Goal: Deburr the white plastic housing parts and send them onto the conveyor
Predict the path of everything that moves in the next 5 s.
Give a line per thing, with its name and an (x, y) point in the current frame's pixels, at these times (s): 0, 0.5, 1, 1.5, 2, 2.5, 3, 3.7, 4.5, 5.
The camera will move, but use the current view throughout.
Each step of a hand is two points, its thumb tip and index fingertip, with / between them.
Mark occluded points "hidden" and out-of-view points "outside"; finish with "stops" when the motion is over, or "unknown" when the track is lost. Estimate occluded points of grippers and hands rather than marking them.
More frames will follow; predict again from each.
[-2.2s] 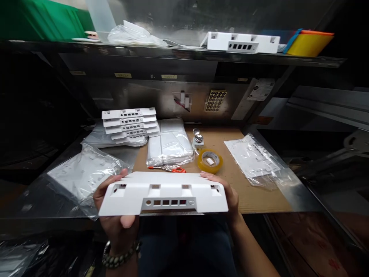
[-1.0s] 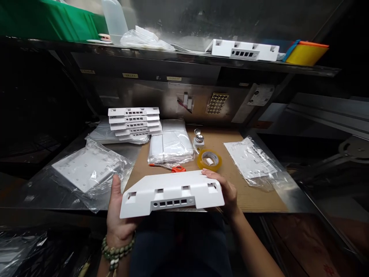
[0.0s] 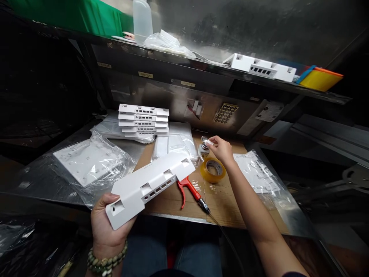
white plastic router housing: (151, 187) (149, 187) (148, 185) (150, 186) (152, 189) (153, 189) (158, 189) (164, 188) (164, 187) (161, 194)
small white wiping pad: (209, 143) (213, 143) (210, 143) (213, 141) (199, 170) (199, 175) (185, 192) (167, 206) (145, 226) (223, 177)
left hand: (121, 197)/(126, 174) (120, 196)/(124, 174) (119, 196)/(122, 174) (120, 196)/(126, 175) (120, 205)/(116, 180) (122, 209)/(119, 183) (129, 207)/(124, 183) (137, 203)/(135, 180) (143, 203)/(152, 181) (79, 204)/(126, 184)
right hand: (208, 144)/(209, 142) (212, 143)/(212, 143) (211, 144)/(210, 141) (213, 142)/(211, 140) (198, 172)/(198, 169) (195, 179)/(196, 175) (183, 191)/(183, 188) (168, 208)/(167, 204) (151, 227)/(147, 225) (226, 176)/(221, 175)

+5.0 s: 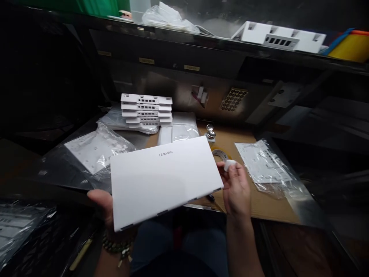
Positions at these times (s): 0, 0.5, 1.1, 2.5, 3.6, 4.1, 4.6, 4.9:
white plastic router housing: (164, 181) (168, 186) (176, 176) (192, 155) (177, 160) (173, 158) (159, 170) (163, 170)
small white wiping pad: (229, 165) (224, 168) (236, 165) (220, 169) (166, 200) (173, 190) (218, 173) (220, 169)
left hand: (86, 188)/(131, 171) (95, 189)/(127, 173) (154, 184)/(156, 178) (170, 160)/(171, 149) (169, 168)/(161, 141) (158, 174)/(153, 142) (131, 182)/(140, 149) (127, 187)/(144, 149)
right hand: (233, 164)/(227, 163) (224, 168)/(215, 170) (240, 165)/(232, 166) (219, 172)/(223, 169) (172, 207)/(167, 201) (179, 197)/(174, 191) (218, 177)/(217, 172) (222, 173)/(220, 169)

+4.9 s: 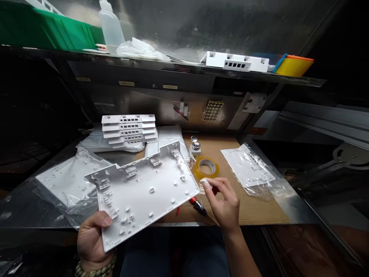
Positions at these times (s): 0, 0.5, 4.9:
white plastic router housing: (145, 192) (154, 208) (172, 217)
small white wiping pad: (204, 182) (199, 159) (206, 171)
red air blow gun: (193, 202) hidden (228, 176)
left hand: (105, 219)/(125, 173) (119, 233)/(123, 194) (156, 211)/(159, 203)
right hand: (206, 185)/(204, 181) (201, 161)/(198, 158) (226, 184)/(219, 180)

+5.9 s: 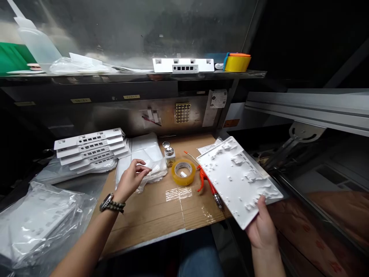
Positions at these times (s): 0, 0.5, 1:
white plastic router housing: (239, 181) (202, 195) (158, 212)
clear plastic bag: (141, 159) (138, 162) (132, 162)
left hand: (150, 168)/(144, 165) (158, 186)/(154, 181) (148, 176)/(151, 162)

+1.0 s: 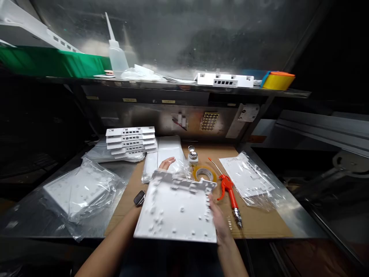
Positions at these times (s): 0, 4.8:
right hand: (209, 194)/(198, 193) outside

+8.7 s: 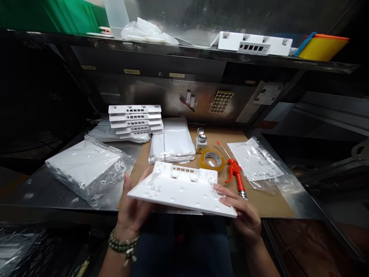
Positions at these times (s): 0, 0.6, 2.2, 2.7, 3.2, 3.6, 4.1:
white plastic router housing: (183, 190) (156, 174) (154, 168) (160, 163) (158, 182) (156, 192) (167, 201)
small white wiping pad: (211, 162) (211, 160) (167, 208) (179, 197) (216, 174) (223, 169) (216, 156)
left hand: (122, 177)/(153, 170) (134, 175)/(146, 167) (160, 176)/(119, 153) (156, 179)/(130, 151) unknown
right hand: (229, 209)/(221, 203) (212, 161)/(213, 160) (178, 211)/(172, 207) (185, 200)/(181, 196) (215, 178)/(214, 174) (223, 170)/(221, 166) (217, 158)/(215, 154)

